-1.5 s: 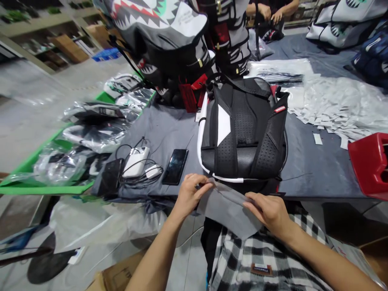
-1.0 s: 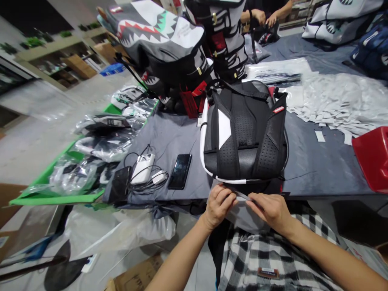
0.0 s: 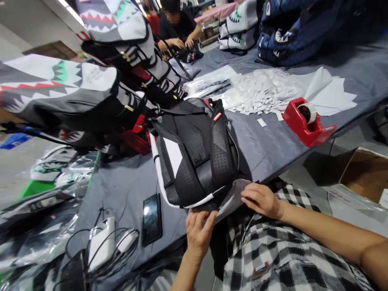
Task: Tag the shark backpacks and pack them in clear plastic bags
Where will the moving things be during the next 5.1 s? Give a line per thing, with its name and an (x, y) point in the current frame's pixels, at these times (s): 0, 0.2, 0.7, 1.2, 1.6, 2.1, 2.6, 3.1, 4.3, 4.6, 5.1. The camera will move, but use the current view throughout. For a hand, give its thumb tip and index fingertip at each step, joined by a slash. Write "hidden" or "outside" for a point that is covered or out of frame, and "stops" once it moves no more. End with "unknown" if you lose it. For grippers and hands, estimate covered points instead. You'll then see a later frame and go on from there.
black and white backpack: (194, 155) (194, 155) (197, 155) (198, 154) (164, 103) (167, 112) (170, 119) (167, 130) (195, 146) (195, 144) (193, 143)
translucent white wrapping sheet: (232, 199) (227, 205) (228, 208) (229, 206) (158, 166) (167, 171) (172, 149) (175, 148) (223, 192) (224, 193) (228, 192)
left hand: (208, 215)/(215, 212) (210, 215)/(213, 212) (211, 215)/(215, 213) (204, 209)/(207, 211) unknown
right hand: (244, 193)/(241, 191) (241, 193)/(233, 191) (240, 199)/(240, 198) (234, 191)/(237, 188) (212, 133)/(221, 97) (220, 130)/(228, 110) (214, 101)/(223, 116) (209, 117)/(226, 124) (244, 180)/(235, 181) (238, 176)/(235, 180) (244, 180)/(243, 181)

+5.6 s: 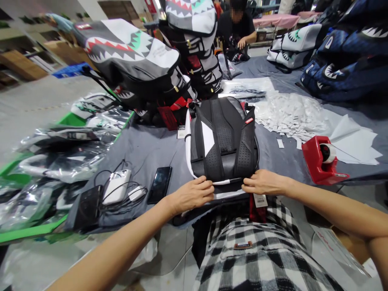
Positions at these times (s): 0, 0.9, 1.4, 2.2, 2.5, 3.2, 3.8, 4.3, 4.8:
black and white backpack: (222, 144) (222, 143) (221, 145) (224, 142) (224, 144) (231, 131) (236, 138) (230, 146) (226, 140)
translucent white wrapping sheet: (229, 194) (239, 190) (242, 190) (231, 191) (233, 198) (248, 161) (254, 181) (254, 188) (251, 183)
red hang tags with barcode label: (259, 206) (256, 210) (257, 212) (260, 214) (261, 214) hidden hidden (269, 177) (262, 167)
left hand: (212, 197)/(210, 200) (232, 197)/(234, 196) (238, 195)/(236, 203) (241, 197)/(236, 199) (227, 200)/(227, 202) (253, 164)/(252, 145) (265, 172)/(255, 193) (251, 194)/(246, 201) (247, 190)/(250, 191)
right hand: (248, 186)/(246, 187) (250, 196)/(246, 196) (253, 180)/(251, 184) (248, 193)/(242, 192) (238, 196)/(236, 195) (254, 152)/(253, 152) (258, 175)/(254, 177) (256, 186)/(257, 173) unknown

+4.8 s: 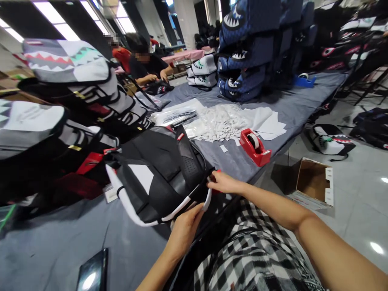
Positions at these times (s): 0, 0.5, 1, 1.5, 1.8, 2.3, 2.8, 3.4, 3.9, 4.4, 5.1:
translucent white wrapping sheet: (207, 200) (208, 201) (206, 200) (203, 209) (205, 206) (206, 205) (206, 204) (200, 211) (188, 220) (194, 214) (193, 214)
red hang tags with barcode label: (213, 178) (218, 187) stops
piece of clear tape: hidden hidden (267, 160) (211, 214) (208, 210) (206, 213) (205, 213) hidden hidden hidden hidden
left hand: (204, 212)/(209, 209) (205, 213)/(210, 209) (204, 213)/(205, 209) (215, 226)/(209, 210) (205, 212)/(208, 209) (204, 213)/(209, 209) (203, 214)/(202, 203) (196, 238)/(201, 225) (169, 225)/(180, 227) unknown

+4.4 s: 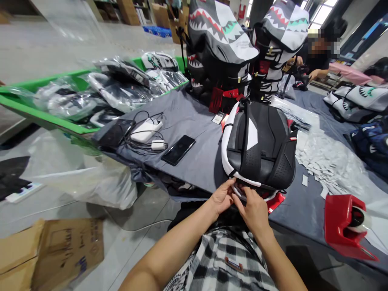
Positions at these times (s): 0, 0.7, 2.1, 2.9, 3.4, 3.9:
black and white backpack: (259, 150) (260, 151) (257, 149) (252, 152) (252, 152) (249, 165)
translucent white wrapping sheet: (247, 195) (248, 194) (244, 195) (233, 196) (239, 201) (233, 230)
red hang tags with barcode label: (275, 202) (275, 202) (275, 202) (275, 202) (274, 206) (264, 234)
right hand: (234, 193)/(239, 191) (237, 191)/(236, 185) (236, 196)/(233, 188) (291, 197)/(289, 189) (289, 172)/(281, 177) (266, 233)/(264, 215)

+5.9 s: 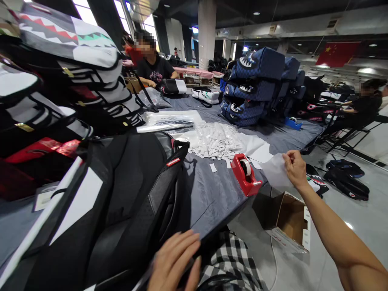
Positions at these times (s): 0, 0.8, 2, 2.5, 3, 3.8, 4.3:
black and white backpack: (103, 206) (100, 218) stops
translucent white wrapping sheet: (276, 171) (219, 266) (196, 256) (198, 248) (186, 261) (165, 266) (168, 274)
red hang tags with barcode label: hidden hidden (200, 271) (184, 257) (181, 266) hidden hidden
left hand: (191, 260)/(195, 239) (197, 256)/(205, 250) (190, 255)/(194, 255) (173, 274)/(163, 269) (163, 261)/(167, 253) (161, 256)/(161, 256) (161, 261)/(164, 257)
right hand: (281, 155)/(283, 158) (207, 254)/(203, 251) (164, 243)/(187, 238) (174, 242)/(181, 240) (174, 244)/(183, 240) (161, 257)/(166, 259) (171, 256)/(162, 261)

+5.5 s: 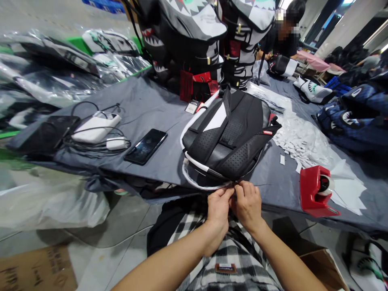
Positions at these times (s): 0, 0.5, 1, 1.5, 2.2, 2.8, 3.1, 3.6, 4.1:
translucent white wrapping sheet: (233, 202) (238, 203) (242, 202) (243, 204) (243, 204) (240, 200) stops
piece of clear tape: hidden hidden hidden (329, 209) (271, 204) (242, 185) (243, 187) (240, 189) hidden
left hand: (238, 188)/(236, 189) (239, 187)/(237, 182) (241, 189)/(235, 186) (243, 189)/(235, 187) (245, 190)/(239, 190) (241, 189)/(239, 185) (238, 186)/(234, 183) (239, 185)/(234, 182) (241, 185)/(236, 179)
right hand: (235, 191)/(233, 190) (240, 184)/(240, 190) (284, 191)/(281, 192) (334, 201)/(326, 209) (279, 194)/(277, 203) (239, 184)/(241, 187) (244, 184)/(243, 188) (242, 186)/(240, 188) (233, 185)/(240, 195)

